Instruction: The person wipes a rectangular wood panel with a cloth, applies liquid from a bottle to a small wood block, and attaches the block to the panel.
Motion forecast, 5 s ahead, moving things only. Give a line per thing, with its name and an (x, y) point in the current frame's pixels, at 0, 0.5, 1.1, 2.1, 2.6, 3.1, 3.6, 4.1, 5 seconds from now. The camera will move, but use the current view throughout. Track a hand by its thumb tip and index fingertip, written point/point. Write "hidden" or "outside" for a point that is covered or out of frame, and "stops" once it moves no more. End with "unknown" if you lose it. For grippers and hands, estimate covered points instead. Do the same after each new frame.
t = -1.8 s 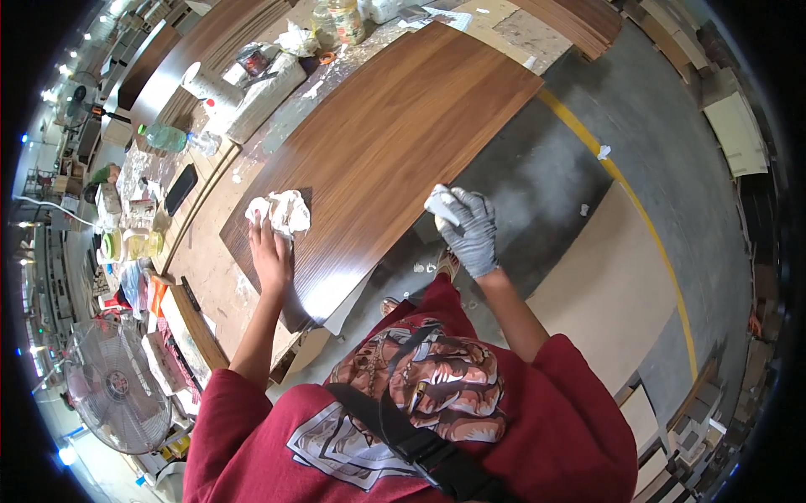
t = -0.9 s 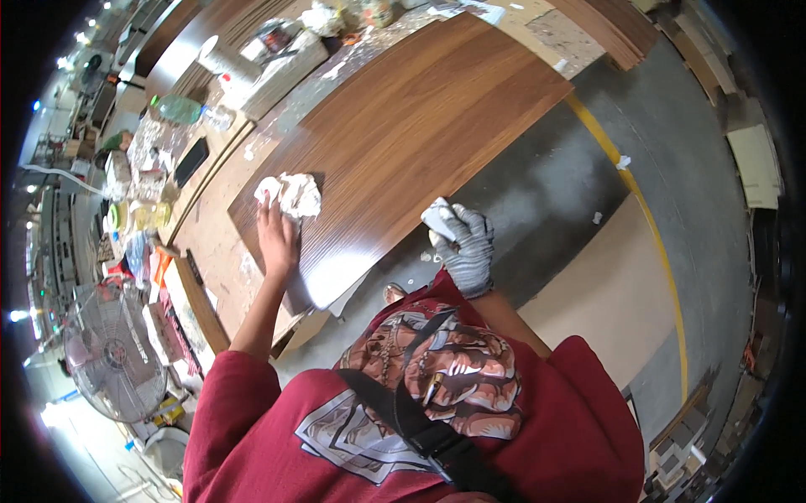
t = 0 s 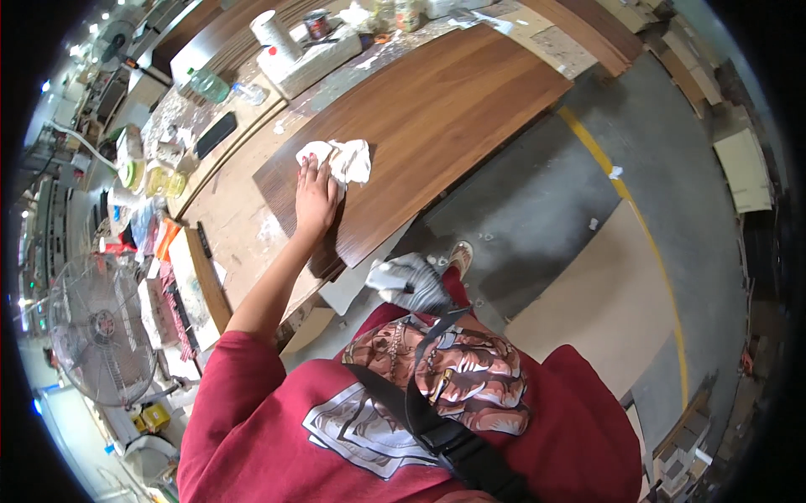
white cloth rag: (340, 160) (465, 160) (572, 102) (332, 303) (465, 135) (377, 216) (366, 228) (369, 160) (381, 157)
small sanding block: (384, 275) (509, 223) (603, 186) (486, 83) (456, 69) (411, 75) (357, 106) (344, 249) (350, 251)
rectangular brown wood panel: (416, 132) (416, 132) (416, 132) (402, 124) (394, 131) (392, 148) (372, 150) (345, 156) (345, 156)
left hand: (334, 181)/(325, 162) (457, 194)/(464, 164) (561, 133)/(570, 124) (348, 317)/(331, 298) (466, 150)/(446, 139) (380, 242)/(360, 240) (374, 251)/(362, 249) (396, 180)/(373, 164) (411, 177)/(386, 164)
right hand: (386, 294)/(382, 270) (504, 232)/(516, 216) (607, 190)/(610, 181) (497, 80)/(486, 76) (470, 61)/(457, 64) (419, 65)/(407, 74) (358, 99)/(348, 106) (365, 247)/(341, 243) (368, 247)/(344, 242)

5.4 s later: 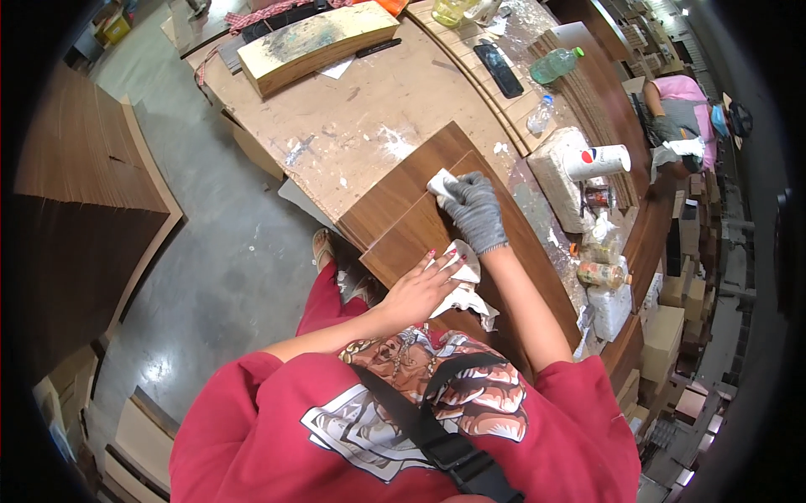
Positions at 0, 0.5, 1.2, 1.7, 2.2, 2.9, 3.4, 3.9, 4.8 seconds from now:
small sanding block: (442, 185) (479, 145) (443, 179) (357, 263) (370, 249) (479, 141) (422, 197) (367, 246) (578, 216)
left hand: (442, 295)/(456, 282) (442, 294)/(454, 281) (440, 294)/(451, 282) (444, 295)/(453, 278) (444, 296)/(460, 275) (442, 293)/(455, 280) (437, 294)/(445, 282) (439, 292)/(449, 277) (430, 286)/(441, 271)
right hand: (442, 201)/(449, 186) (480, 148)/(484, 146) (440, 194)/(444, 183) (364, 283)/(362, 262) (378, 270)/(377, 245) (473, 147)/(482, 141) (420, 214)/(426, 198) (370, 267)/(375, 250) (757, 271)/(760, 241)

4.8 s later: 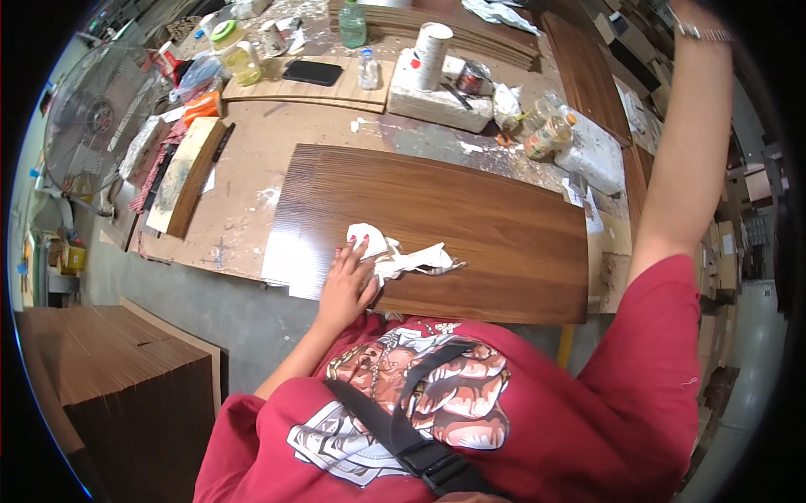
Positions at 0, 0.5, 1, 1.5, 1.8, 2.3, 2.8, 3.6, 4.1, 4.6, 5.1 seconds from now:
white cloth rag: (395, 255) (390, 259) (389, 262) (357, 220) (344, 157) (337, 153) (329, 211) (322, 304) (239, 267) (386, 233) (377, 221)
small sanding block: (436, 114) (510, 42) (472, 133) (443, 177) (440, 170) (436, 158) (431, 158) (433, 153) (470, 171) (475, 178) (340, 159)
rectangular brown wood panel: (443, 234) (443, 234) (443, 234) (443, 234) (443, 234) (433, 241) (434, 236) (427, 229) (437, 230) (442, 238) (441, 247)
left hand: (373, 281)/(372, 262) (370, 283)/(369, 265) (370, 283)/(369, 266) (344, 239)/(336, 215) (330, 174)/(324, 155) (325, 168)/(318, 152) (304, 233)/(299, 217) (302, 323)/(298, 306) (225, 279)/(221, 266) (371, 247)/(370, 225) (369, 244)/(371, 225)
right hand: outside (528, 17)/(505, 10) (497, 119)/(478, 115) (460, 165)/(438, 160) (587, 3)/outside (453, 157)/(443, 149) (438, 163)/(436, 155) (445, 156)/(441, 148) (487, 170)/(469, 162) (494, 179)/(470, 174) (345, 157)/(347, 157)

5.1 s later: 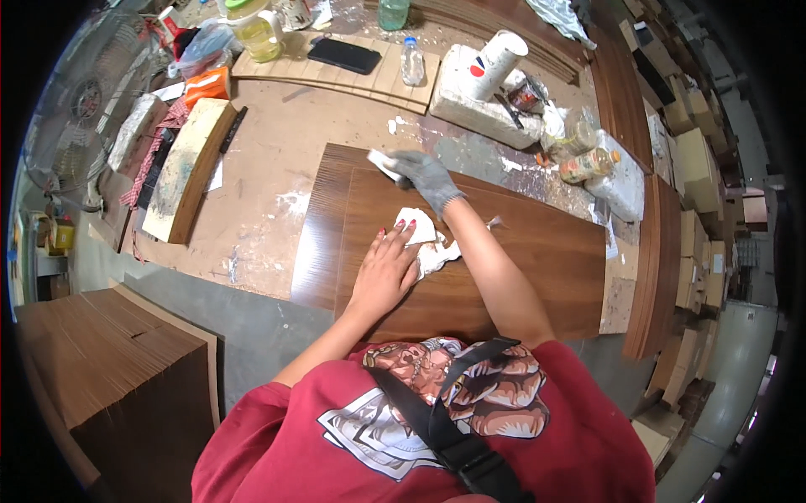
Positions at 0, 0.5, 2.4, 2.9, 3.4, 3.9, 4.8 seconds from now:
small sanding block: (383, 163) (375, 167) (473, 184) (516, 194) (576, 217) (600, 227) (608, 233)
left hand: (418, 265)/(419, 244) (417, 264)/(419, 246) (413, 265)/(415, 249) (404, 258)/(410, 240) (398, 259)/(404, 243) stops
right hand: (391, 163)/(390, 161) (373, 170)/(383, 166) (478, 190)/(486, 182) (514, 195)/(522, 193) (571, 221)/(579, 223) (600, 225)/(605, 230) (606, 221)/(612, 216)

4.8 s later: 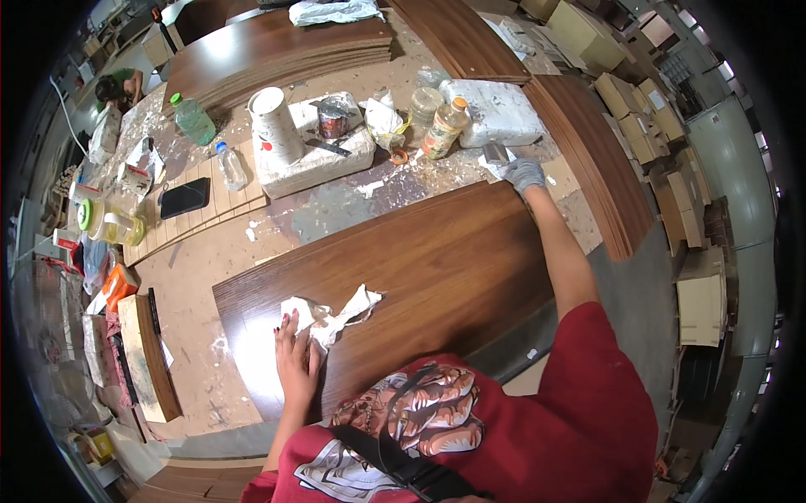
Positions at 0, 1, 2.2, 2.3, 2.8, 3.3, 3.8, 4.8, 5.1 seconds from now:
white cloth rag: (327, 318) (320, 320) (304, 337) (281, 319) (346, 258) (383, 248) (499, 185) (268, 287) (304, 351)
small sanding block: (506, 172) (292, 256) (319, 216) stops
rectangular brown wood panel: (401, 289) (401, 289) (401, 289) (401, 289) (401, 289) (401, 289) (401, 289) (373, 295) (366, 287)
left hand: (310, 347)/(307, 335) (315, 341)/(308, 327) (267, 364)/(252, 348) (266, 364)/(250, 348) (284, 352)/(265, 333) (288, 349)/(265, 331) (292, 350)/(267, 332) (305, 414)/(318, 416) (305, 420)/(317, 415)
right hand: (498, 163)/(502, 152) (291, 266)/(304, 253) (306, 353)/(280, 331) (280, 341)/(257, 319) (342, 260)/(336, 242) (361, 244)/(369, 226) (491, 181)/(501, 172) (246, 306)/(239, 277) (299, 366)/(283, 351)

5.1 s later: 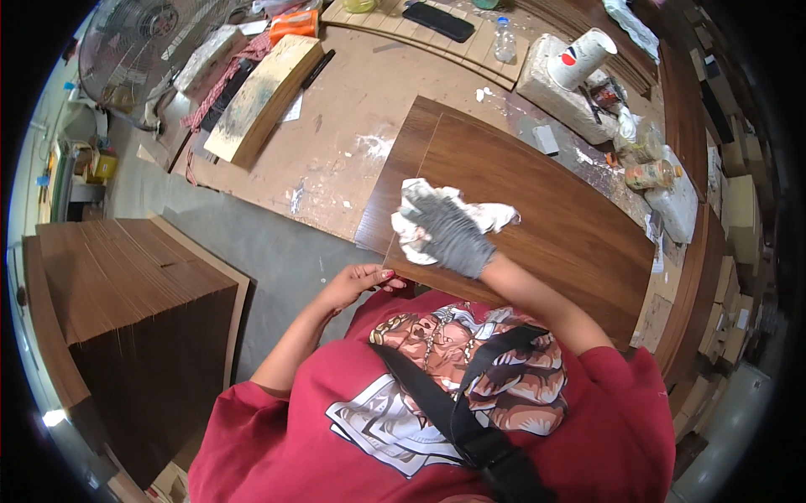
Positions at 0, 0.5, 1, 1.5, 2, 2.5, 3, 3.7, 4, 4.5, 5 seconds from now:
white cloth rag: (435, 219) (441, 265) (456, 262) (540, 315) (627, 356) (562, 259) (642, 246) (506, 163) (457, 131) (407, 239) (559, 318)
rectangular brown wood panel: (519, 220) (519, 222) (529, 238) (545, 250) (550, 251) (540, 245) (541, 242) (526, 227) (525, 228) (524, 226) (540, 235)
left hand: (383, 274)/(393, 279) (350, 254)/(363, 257) (387, 178)/(401, 173) (465, 184)/(465, 149) (457, 166)/(433, 133) (437, 161)/(405, 133) (448, 239)/(439, 203) (376, 274)/(382, 279) (381, 271)/(390, 277) (353, 263)/(366, 264) (345, 235)/(346, 243)
right hand: (419, 226)/(413, 202) (426, 295)/(408, 269) (430, 278)/(429, 249) (533, 299)/(545, 292) (626, 355)/(633, 353) (541, 264)/(554, 236) (633, 237)/(646, 233) (482, 158)/(497, 137) (425, 133)/(434, 109) (377, 266)/(372, 237) (544, 322)/(554, 301)

